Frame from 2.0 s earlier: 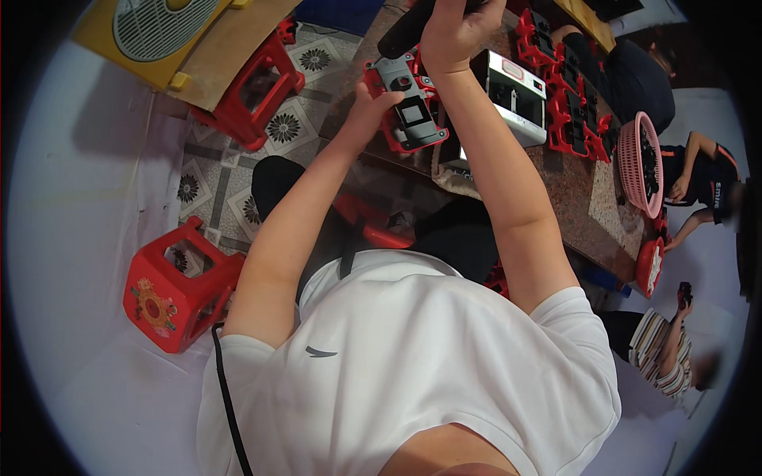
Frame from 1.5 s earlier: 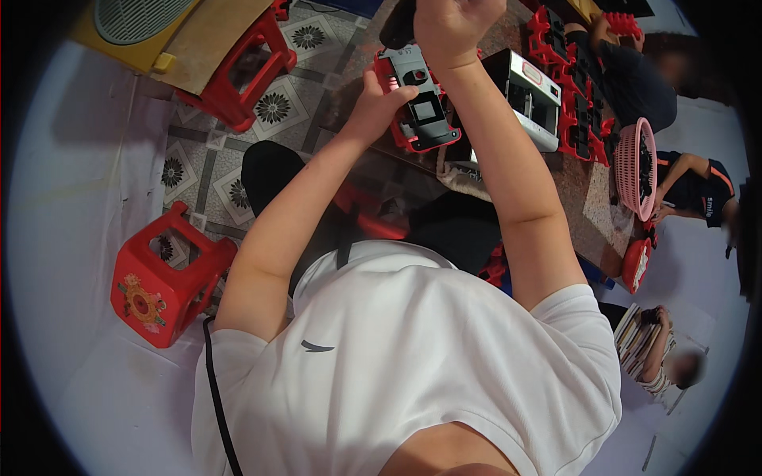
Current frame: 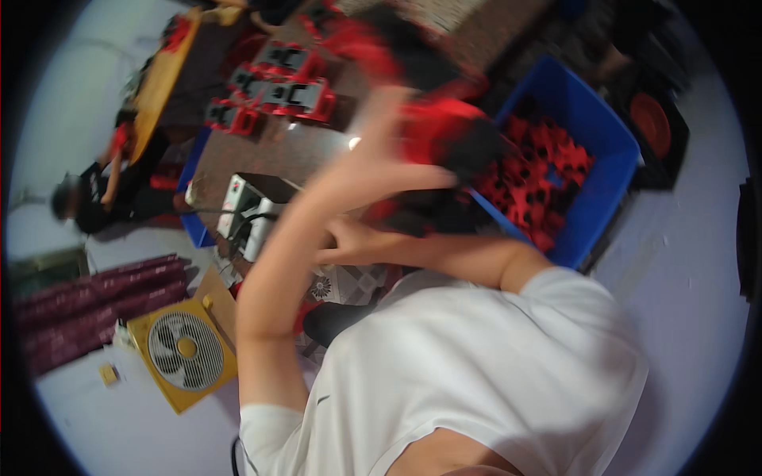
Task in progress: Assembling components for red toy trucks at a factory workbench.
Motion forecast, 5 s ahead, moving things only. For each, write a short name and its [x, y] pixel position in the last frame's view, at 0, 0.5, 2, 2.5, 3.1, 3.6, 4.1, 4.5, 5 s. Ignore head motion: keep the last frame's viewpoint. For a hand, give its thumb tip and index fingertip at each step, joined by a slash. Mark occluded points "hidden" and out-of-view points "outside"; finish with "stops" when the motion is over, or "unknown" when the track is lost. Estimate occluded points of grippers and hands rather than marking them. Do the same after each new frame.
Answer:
black electric screwdriver: hidden [334, 207] [309, 232] [286, 244] [242, 219] [237, 236] [239, 249] [240, 241] [221, 265]
red and black toy truck body: hidden hidden [158, 106] [232, 276] [252, 281] [271, 270] stops
red and black toy truck body: hidden hidden [95, 163] [231, 261] [199, 291] stops
left hand: [427, 179]/[402, 98] [330, 55]/[308, 52] [188, 136]/[148, 129] [257, 265]/[240, 256] [294, 272]/[276, 262] [246, 271]/[243, 267] [257, 271]/[253, 270] [256, 270]/[251, 270] [266, 272]/[257, 267]
right hand: [312, 262]/[304, 233] [334, 228]/[339, 203] [311, 257]/[312, 232] [286, 275]/[293, 245] [227, 230]/[227, 198] [237, 259]/[222, 231] [243, 272]/[222, 239] [239, 265]/[225, 228] [214, 281]/[203, 238]

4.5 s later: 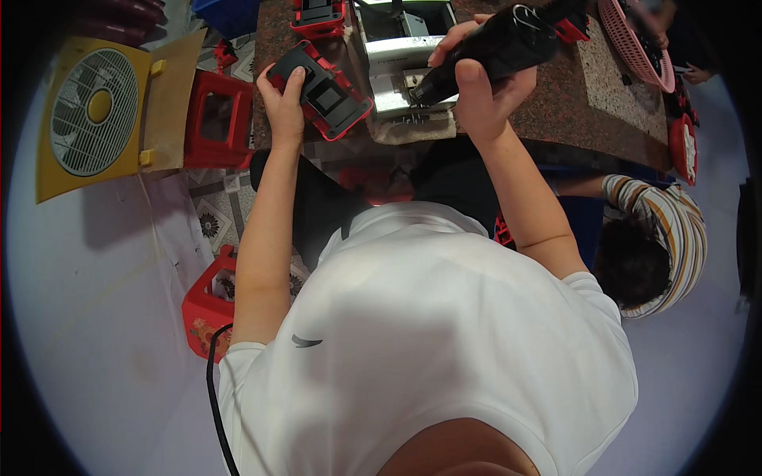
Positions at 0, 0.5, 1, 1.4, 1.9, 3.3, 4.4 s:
black electric screwdriver: [491, 52] [478, 44] [474, 53] [433, 66] [411, 51] [362, 54] [403, 56]
left hand: [297, 68]/[279, 64] [309, 81]/[291, 67] unknown
right hand: [451, 61]/[470, 16] [463, 44]/outside [461, 41]/[478, 8] outside [432, 14]/outside [342, 29]/outside [422, 3]/outside

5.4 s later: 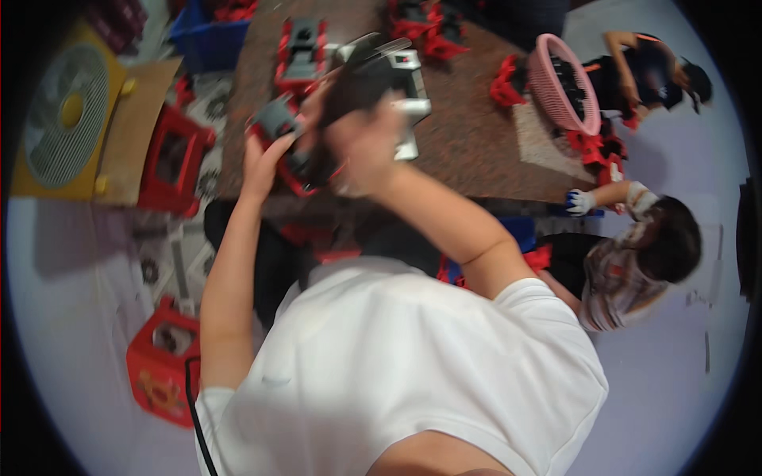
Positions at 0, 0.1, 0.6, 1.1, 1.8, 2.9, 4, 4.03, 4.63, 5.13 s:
black electric screwdriver: [351, 95] [417, 101] [410, 120] [453, 123] [309, 68] [318, 78] [242, 98] [236, 99] [228, 82] [486, 126]
red and black toy truck body: [289, 140] [298, 143] [295, 147] [295, 147] [298, 146] [298, 148] [303, 147] [301, 148] stops
left hand: [286, 138]/[276, 117] [291, 134]/[278, 114] [290, 137]/[275, 119] [288, 137]/[274, 119] [291, 136]/[277, 117] [292, 137]/[276, 119] [295, 137]/[279, 118] [295, 137]/[279, 118] [297, 137]/[271, 112] [301, 53]/[284, 62]
right hand: [331, 109]/[323, 87] [427, 99]/[396, 58] [414, 128]/[404, 79] [451, 132]/[452, 82] outside [336, 12]/[336, 3] [251, 29]/[266, 11] [244, 34]/[261, 15] [210, 43]/[232, 11] [512, 134]/[484, 81]

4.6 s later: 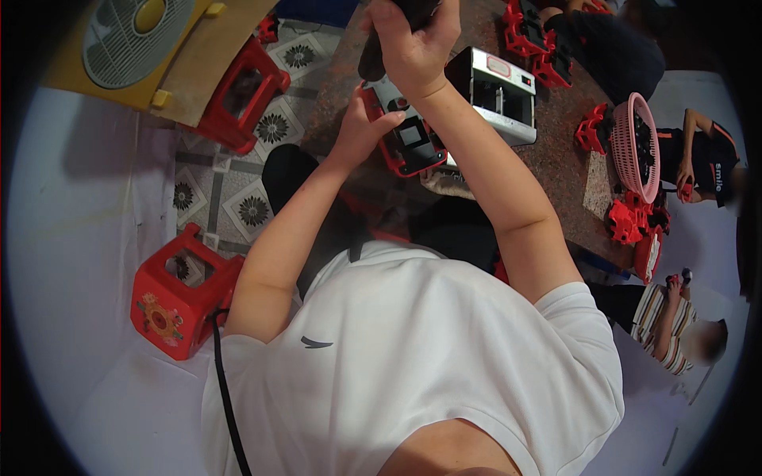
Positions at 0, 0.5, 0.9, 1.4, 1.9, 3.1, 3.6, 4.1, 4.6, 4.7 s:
black electric screwdriver: [383, 42] [594, 179] [586, 187] [562, 176] [561, 168] [526, 133] [565, 171] [543, 175] [488, 144] [482, 135]
red and black toy truck body: [402, 129] [398, 130] [398, 130] [409, 57] stops
red and black toy truck body: hidden [418, 36] [389, 70] [387, 4] [374, 112] [398, 126] [398, 128] [397, 126] [377, 105] [372, 105]
left hand: [403, 116]/[380, 82] [419, 34]/[395, 37] [357, 61]/[376, 54] [385, 6]/[387, 0] [356, 112]/[350, 104] [390, 129]/[368, 105] stops
right hand: outside [614, 197]/[601, 139] [581, 200]/[587, 155] [533, 175]/[563, 149] [532, 164]/[558, 144] [499, 128]/[528, 92] [579, 173]/[581, 136] [578, 188]/[555, 129] [438, 168]/[465, 119] [436, 153]/[481, 99]

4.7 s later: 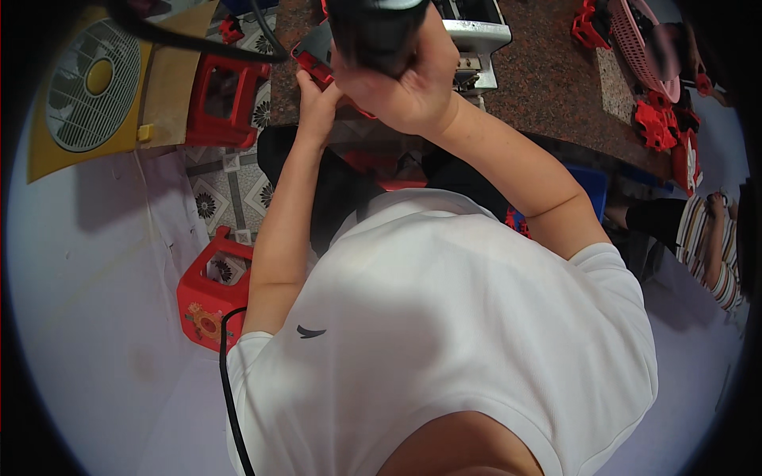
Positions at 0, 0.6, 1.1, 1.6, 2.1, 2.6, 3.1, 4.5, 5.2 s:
black electric screwdriver: [379, 30] [533, 46] outside outside outside [529, 38] outside [550, 58] [490, 71]
red and black toy truck body: [319, 56] [355, 67] [354, 68] [355, 67] [356, 67] [356, 68] [357, 68] [333, 59] outside
left hand: [347, 75]/[325, 63] [348, 71]/[329, 57] [354, 71]/[329, 56] [358, 72]/[324, 52] [357, 71]/[324, 51] [353, 70]/[331, 55] [356, 71]/[331, 54] [312, 66]/[324, 10] unknown
right hand: [331, 74]/outside [528, 55]/[532, 1] outside outside outside [521, 44]/[510, 2] outside [595, 48]/[552, 15] [477, 87]/[483, 74]

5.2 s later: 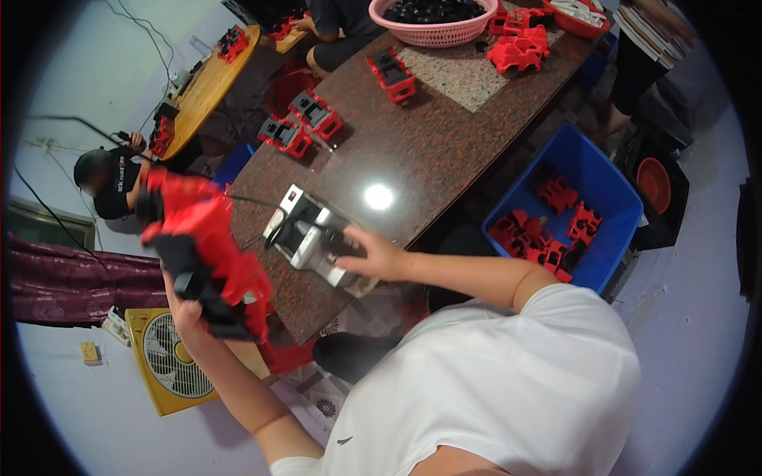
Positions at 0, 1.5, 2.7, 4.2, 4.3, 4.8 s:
black electric screwdriver: [339, 244] [348, 256] [369, 251] [367, 268] [363, 268] [365, 261]
red and black toy truck body: [185, 208] [436, 57] stops
red and black toy truck body: [220, 286] [473, 93] stops
red and black toy truck body: [391, 75] [391, 75] [408, 97] [396, 114] stops
red and black toy truck body: [316, 114] [312, 115] [379, 178] stops
red and black toy truck body: [286, 136] [284, 126] [355, 202] stops
left hand: [198, 300]/[184, 244] [320, 137]/[305, 122] [422, 127]/[415, 106] [380, 134]/[343, 120] [395, 128]/[364, 105] [367, 92]/[351, 78]
right hand: [337, 266]/[343, 245] [352, 274]/[352, 255] [372, 270]/[371, 250] [370, 286]/[371, 267] [369, 286]/[368, 265] [370, 279]/[368, 256]

